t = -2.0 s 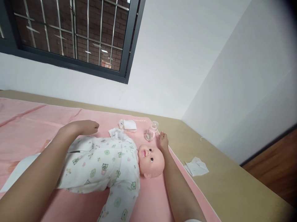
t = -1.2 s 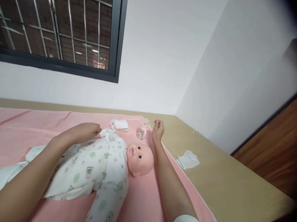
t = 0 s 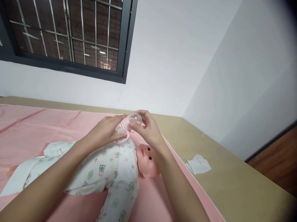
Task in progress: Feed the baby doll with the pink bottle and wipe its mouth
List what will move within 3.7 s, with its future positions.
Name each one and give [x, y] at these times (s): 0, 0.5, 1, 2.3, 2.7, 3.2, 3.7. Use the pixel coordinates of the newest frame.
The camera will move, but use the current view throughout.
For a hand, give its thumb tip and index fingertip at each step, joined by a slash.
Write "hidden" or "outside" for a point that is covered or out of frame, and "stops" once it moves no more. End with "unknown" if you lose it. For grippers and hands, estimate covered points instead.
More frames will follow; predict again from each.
pink baby bottle: [123, 128] [120, 129] [120, 129] [96, 120] [90, 126] stops
clear bottle cap: [136, 119] [134, 122] [134, 124] [149, 133] stops
left hand: [127, 133]/[128, 117] [120, 134]/[128, 121] [119, 134]/[127, 121] [96, 123]/[98, 115] [92, 127]/[91, 119] [91, 129]/[90, 123] [88, 118]/[83, 108]
right hand: [130, 124]/[135, 115] [127, 128]/[129, 118] [128, 129]/[128, 118] [148, 135]/[149, 128] [150, 129]/[151, 128] [151, 129]/[151, 130] [153, 129]/[152, 129]

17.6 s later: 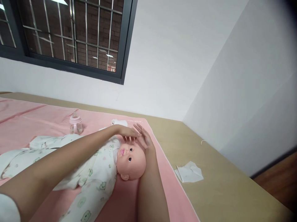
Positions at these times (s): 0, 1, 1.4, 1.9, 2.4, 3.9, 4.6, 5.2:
baby doll in white pajamas: [88, 165] [80, 160] stops
folded white tissue: [121, 123] [121, 123] [121, 123] [123, 125] [137, 129] [110, 157] [115, 162] [115, 158]
left hand: [141, 140]/[136, 144] [96, 122]/[87, 130] [85, 115]/[80, 123] [85, 115]/[80, 123] [91, 118]/[90, 124] [115, 146]/[104, 146] [116, 151]/[107, 152] [115, 148]/[109, 149]
right hand: [142, 128]/[137, 124] [132, 131]/[128, 128] [130, 129]/[126, 127] [135, 128]/[131, 127] [136, 121]/[138, 123] [130, 121]/[128, 122] [128, 132]/[126, 133] [129, 132]/[127, 133]

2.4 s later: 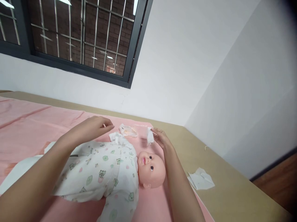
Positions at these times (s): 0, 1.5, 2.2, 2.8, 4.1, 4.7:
folded white tissue: [150, 136] [136, 168] [139, 173] [137, 168] [140, 164] [139, 170]
left hand: [115, 127]/[112, 132] [142, 157]/[131, 156] [140, 162]/[133, 162] [137, 157]/[133, 159] [137, 158]/[135, 164] [139, 164]/[134, 164]
right hand: [152, 129]/[152, 130] [148, 128]/[144, 130] [141, 139]/[138, 139] stops

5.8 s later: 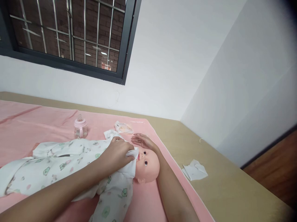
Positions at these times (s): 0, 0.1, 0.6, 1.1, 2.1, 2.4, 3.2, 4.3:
folded white tissue: [131, 163] [131, 162] [131, 157] [133, 158] [128, 150] [121, 135] [121, 135] [129, 125]
left hand: [130, 155]/[126, 157] [130, 154]/[125, 156] [129, 151]/[126, 155] [136, 152]/[136, 160] [128, 145]/[129, 152] [123, 131]/[126, 130] [117, 129]/[119, 124] [75, 128]/[79, 118]
right hand: [138, 134]/[135, 135] [138, 135]/[134, 135] [138, 135]/[135, 135] [137, 135]/[134, 135] [139, 133]/[136, 131] [132, 133]/[127, 125] [130, 125]/[133, 127] [137, 122]/[134, 119]

